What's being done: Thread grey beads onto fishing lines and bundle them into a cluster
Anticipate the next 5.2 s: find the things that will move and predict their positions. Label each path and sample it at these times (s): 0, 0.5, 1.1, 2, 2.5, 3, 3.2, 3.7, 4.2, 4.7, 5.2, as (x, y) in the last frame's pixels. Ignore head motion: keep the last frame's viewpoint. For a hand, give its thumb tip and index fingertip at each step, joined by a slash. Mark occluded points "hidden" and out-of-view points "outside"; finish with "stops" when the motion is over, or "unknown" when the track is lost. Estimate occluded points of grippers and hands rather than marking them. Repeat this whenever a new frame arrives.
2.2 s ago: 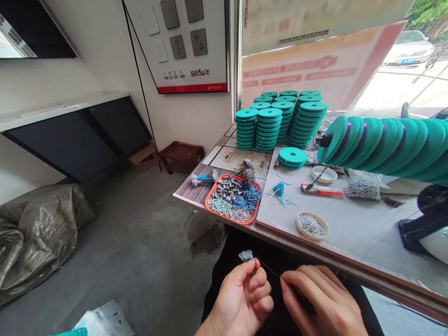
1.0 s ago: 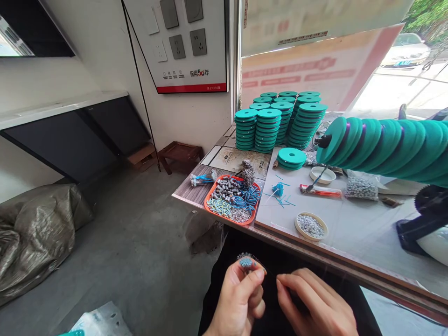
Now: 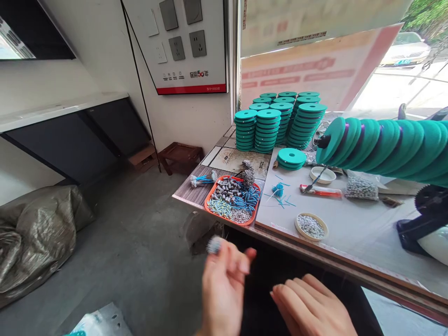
bundled cluster of grey-blue beads on lines: (214, 245) (241, 254) (245, 258) (246, 270) (233, 256) (216, 216) (230, 206) (229, 204) (227, 204) (231, 232) (232, 244)
small pale green tube piece: hidden hidden hidden hidden hidden hidden hidden hidden hidden (257, 245) (259, 255)
left hand: (227, 240)/(229, 262) (255, 257)/(249, 265) (256, 258)/(255, 271) (262, 263)/(261, 276) (244, 254)/(250, 276) (225, 219)/(227, 225) (230, 209)/(235, 212) (226, 211)/(227, 216) (228, 210)/(228, 215) (260, 244)/(250, 241) (263, 256)/(250, 254)
right hand: (278, 286)/(278, 306) (284, 284)/(278, 287) (280, 283)/(275, 288) (282, 280)/(276, 283) (272, 281)/(269, 296) (280, 278)/(275, 282) (283, 271)/(275, 274) (286, 268)/(281, 270) (294, 245)/(287, 260) (288, 273)/(280, 271) (286, 279)/(277, 279)

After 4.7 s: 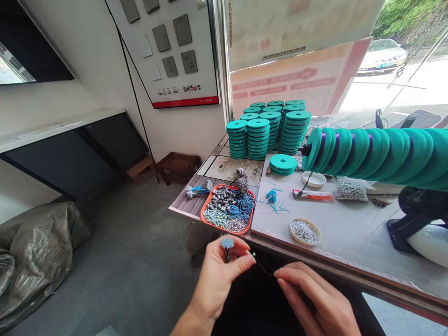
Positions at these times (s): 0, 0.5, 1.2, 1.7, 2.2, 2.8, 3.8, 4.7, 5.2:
bundled cluster of grey-blue beads on lines: (227, 244) (229, 255) (229, 257) (228, 257) (228, 258) (250, 294) (199, 266) (241, 265) (230, 265)
small pale green tube piece: (253, 256) (256, 265) (255, 266) (255, 266) (255, 266) (269, 280) hidden hidden hidden
left hand: (255, 254)/(246, 251) (259, 267)/(247, 265) (259, 268)/(247, 268) (259, 268)/(249, 270) (260, 268)/(248, 270) (268, 283)/(273, 297) (223, 266)/(214, 284) (265, 263)/(264, 281) (250, 267)/(251, 272)
right hand: (284, 284)/(275, 282) (283, 289)/(274, 290) (281, 287)/(273, 288) (280, 287)/(273, 288) (283, 288)/(273, 289) (276, 287)/(268, 276) (340, 235)/(316, 228) (316, 220)/(303, 215) (273, 273)/(266, 283)

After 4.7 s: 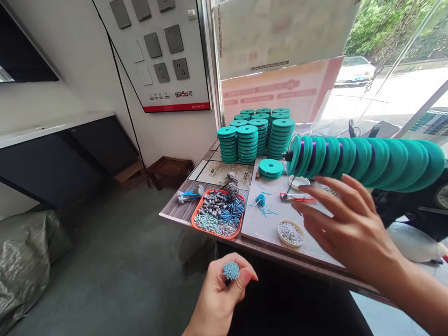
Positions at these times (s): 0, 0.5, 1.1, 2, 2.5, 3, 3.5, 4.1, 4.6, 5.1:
bundled cluster of grey-blue beads on lines: (231, 272) (220, 272) (226, 275) (227, 274) (230, 277) (227, 282) (176, 261) (224, 269) (224, 274) (225, 276)
left hand: (253, 268)/(253, 286) (240, 273)/(241, 278) (239, 271)/(233, 289) (240, 276)/(240, 283) (242, 283)/(235, 291) (245, 282)/(239, 294) (208, 261)/(207, 277) (239, 272)/(236, 280) (236, 272)/(236, 286) (238, 272)/(238, 288)
right hand: (299, 223)/(287, 219) (262, 277)/(255, 288) (268, 290)/(261, 296) (267, 293)/(260, 303) (268, 288)/(260, 297) (262, 297)/(252, 279) (260, 302)/(263, 325) (258, 297)/(258, 309) stops

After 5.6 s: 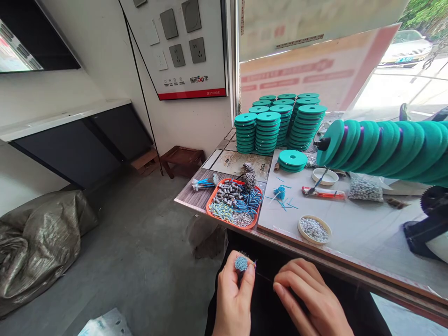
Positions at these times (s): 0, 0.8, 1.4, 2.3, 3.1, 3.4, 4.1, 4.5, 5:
bundled cluster of grey-blue beads on lines: (241, 264) (220, 253) (228, 256) (242, 257) (241, 260) (242, 261) (243, 275) (219, 248) (237, 261)
left hand: (254, 262)/(253, 277) (235, 251)/(246, 274) (242, 255)/(246, 278) (258, 262)/(253, 270) (256, 262)/(252, 276) (256, 262)/(252, 275) (262, 266)/(261, 280) (229, 244)/(230, 266) (266, 273)/(264, 287)
right hand: (279, 284)/(277, 295) (271, 287)/(278, 311) (265, 288)/(270, 309) (272, 281)/(271, 297) (274, 281)/(274, 299) (272, 280)/(273, 299) (277, 279)/(269, 262) (271, 286)/(279, 314) (273, 285)/(270, 296)

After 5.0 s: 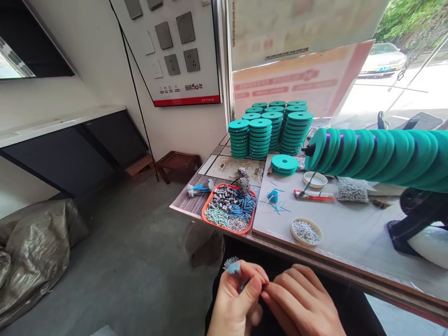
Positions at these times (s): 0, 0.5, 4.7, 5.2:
bundled cluster of grey-blue beads on lines: (232, 267) (208, 271) (241, 209) (229, 197)
left hand: (260, 278)/(259, 292) (231, 275)/(224, 292) (243, 220)/(242, 219) (232, 202)/(233, 208)
right hand: (268, 290)/(265, 301) (322, 196)/(301, 198) unknown

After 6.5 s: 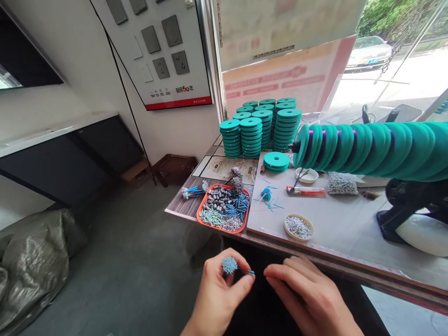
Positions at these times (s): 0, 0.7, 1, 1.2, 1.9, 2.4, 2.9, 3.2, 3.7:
bundled cluster of grey-blue beads on lines: (230, 265) (235, 274) (233, 269) (231, 266) (233, 276) (234, 279) (236, 283) (235, 281) (226, 263)
small blue tube piece: (251, 273) (255, 278) (256, 279) (254, 279) (254, 279) (253, 279) (255, 282) (255, 281) (250, 275)
left hand: (252, 274)/(248, 275) (254, 279)/(253, 281) (261, 283)/(254, 281) (263, 284)/(252, 279) (254, 278)/(252, 282) (252, 277)/(251, 283) (254, 280)/(252, 288) (255, 281)/(254, 287) (260, 281)/(247, 279)
right hand: (272, 276)/(265, 281) (268, 276)/(270, 292) (268, 275)/(267, 290) (269, 275)/(265, 291) (268, 274)/(268, 294) (268, 277)/(266, 293) (266, 283)/(264, 296) (267, 283)/(264, 295) (268, 280)/(264, 290)

